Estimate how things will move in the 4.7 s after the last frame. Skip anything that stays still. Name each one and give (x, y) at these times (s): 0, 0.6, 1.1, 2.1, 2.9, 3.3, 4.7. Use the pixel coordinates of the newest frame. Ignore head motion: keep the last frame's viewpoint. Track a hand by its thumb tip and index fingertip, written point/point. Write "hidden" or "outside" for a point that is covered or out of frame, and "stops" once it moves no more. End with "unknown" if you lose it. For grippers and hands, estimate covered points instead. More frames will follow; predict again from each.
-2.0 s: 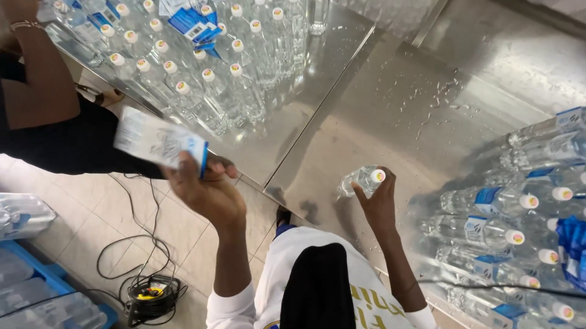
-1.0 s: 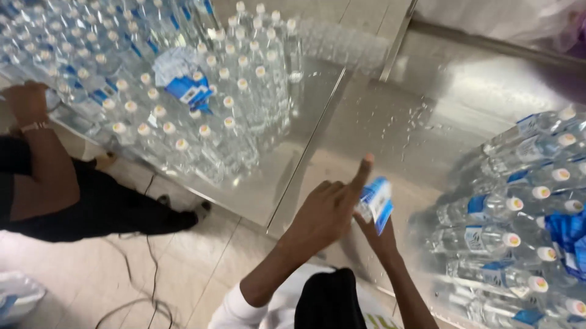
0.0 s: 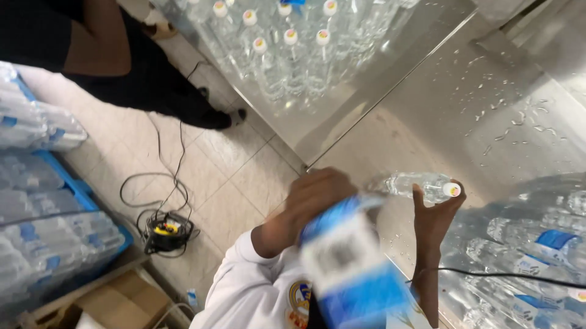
clear water bottle with white cap: (419, 187) (417, 177) (421, 165) stops
blue and white label sleeve: (353, 265) outside (442, 199) hidden (427, 188) (427, 196) (452, 163)
left hand: (360, 256)/(387, 239) (218, 17)/(221, 5) (411, 193)/(417, 192) (451, 174)/(429, 193) (422, 184)/(414, 173) (431, 182)/(430, 175) (457, 155)/(431, 153)
right hand: (414, 188)/(454, 185) (411, 177)/(451, 174) (436, 188)/(452, 185) (433, 193)/(433, 212) (434, 192)/(440, 187) (449, 194)/(446, 191) (452, 189)/(459, 187)

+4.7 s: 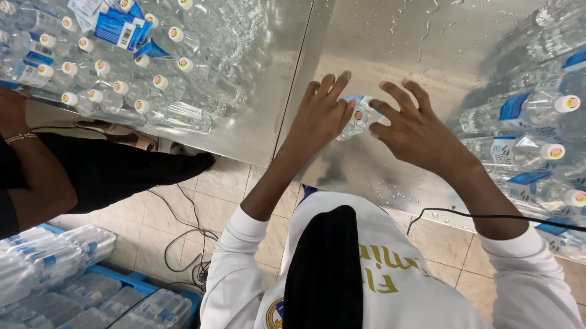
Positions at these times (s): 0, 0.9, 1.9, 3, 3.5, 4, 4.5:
clear water bottle with white cap: (353, 122) (360, 121) (367, 110) (366, 118) (368, 111) (359, 121) (361, 120)
blue and white label sleeve: (359, 111) (360, 115) (363, 111) (360, 122) (361, 116) (351, 121) (351, 120)
left hand: (355, 103)/(338, 112) (347, 113)/(349, 93) (358, 116)/(360, 95) (350, 112)/(359, 101) (348, 113)/(355, 101) (337, 122)/(343, 104) (339, 121)/(342, 116)
right hand: (373, 134)/(378, 130) (364, 125)/(368, 124) (372, 126)/(368, 100) (371, 134)/(378, 115) (362, 133)/(374, 108) (355, 135)/(375, 108) (351, 143)/(380, 104)

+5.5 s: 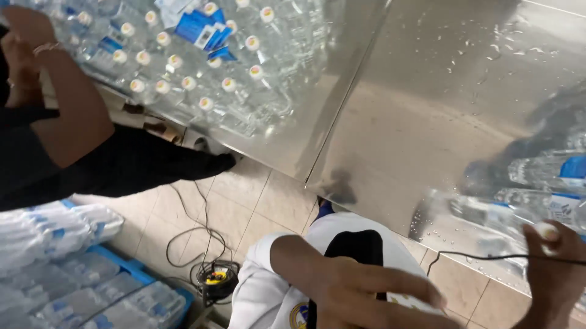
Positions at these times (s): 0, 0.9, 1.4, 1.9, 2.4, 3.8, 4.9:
clear water bottle with white cap: (490, 218) hidden hidden hidden hidden hidden (530, 239)
blue and white label sleeve: (499, 218) hidden hidden hidden hidden hidden (535, 240)
clear water bottle with white cap: hidden hidden hidden (331, 114) (383, 148) (392, 149) (392, 149)
blue and white label sleeve: hidden hidden hidden (278, 66) (309, 141) (398, 160) (396, 159)
left hand: outside (401, 291)/(434, 287) (236, 102)/(251, 83) (261, 72)/(270, 61) (302, 129)/(310, 120) (379, 133)/(397, 148) (387, 146)/(384, 137)
right hand: (529, 231)/(545, 232) (464, 214)/(486, 195) (277, 128)/(293, 86) (305, 128)/(329, 99) (370, 158)/(414, 145) (427, 126)/(424, 148) (405, 156)/(411, 154)

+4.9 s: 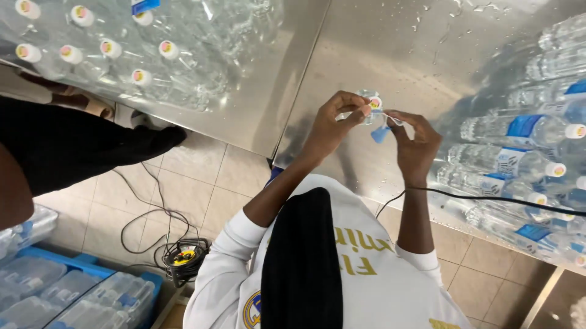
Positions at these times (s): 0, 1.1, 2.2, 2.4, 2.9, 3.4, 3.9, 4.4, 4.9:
clear water bottle with white cap: (368, 105) (368, 105) (368, 105) (364, 109) (359, 107) (356, 109) stops
blue and white label sleeve: (377, 123) (380, 114) (371, 98) (371, 100) (366, 104) (364, 107) (361, 108) (360, 109) (353, 111)
left hand: (368, 110)/(363, 99) (364, 118)/(363, 97) (369, 91)/(373, 75) (361, 97)/(368, 83) (360, 111)/(356, 81) (358, 116)/(355, 88) (357, 117)/(353, 91) (360, 126)/(348, 93) (352, 125)/(348, 123)
right hand: (386, 119)/(393, 117) (389, 124)/(394, 116) (387, 94)/(400, 77) (387, 99)/(397, 75) (388, 102)/(386, 85) (389, 98)/(380, 87) (394, 102)/(375, 90) stops

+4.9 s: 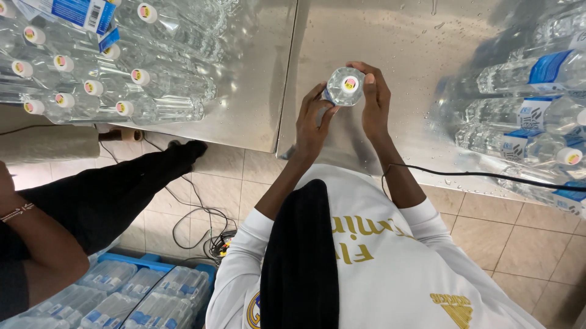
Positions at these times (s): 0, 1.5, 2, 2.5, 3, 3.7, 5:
clear water bottle with white cap: hidden hidden hidden outside (310, 92) hidden (330, 85)
blue and white label sleeve: hidden hidden hidden (105, 7) (139, 44) (305, 124) (335, 107)
left hand: (335, 107)/(330, 106) (270, 128)/(274, 123) (155, 114)/(152, 100) (118, 18)/(112, 11) (124, 57)/(111, 53) (303, 124)/(274, 82) (330, 112)/(325, 89)

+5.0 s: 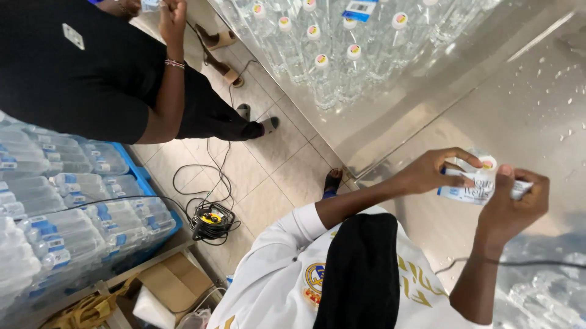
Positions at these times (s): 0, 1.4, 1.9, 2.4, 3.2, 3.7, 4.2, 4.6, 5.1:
blue and white label sleeve: (476, 186) (485, 183) (484, 180) (501, 166) (482, 171) (483, 166) (487, 172) (479, 168) (486, 161)
left hand: (473, 186)/(479, 167) (463, 174)/(469, 166) (468, 159)/(469, 147) (473, 151)/(472, 143) (493, 165)/(487, 144) (481, 157)/(488, 152) (479, 154)/(493, 151) (468, 155)/(483, 148) (463, 175)/(485, 146)
right hand: (509, 170)/(511, 177) (502, 185)/(515, 184) (491, 188)/(499, 189) (532, 197)/(535, 172) (501, 181)/(506, 173) (529, 177)/(528, 168) (505, 183)/(525, 159) (498, 177)/(514, 165) (481, 181)/(517, 165)

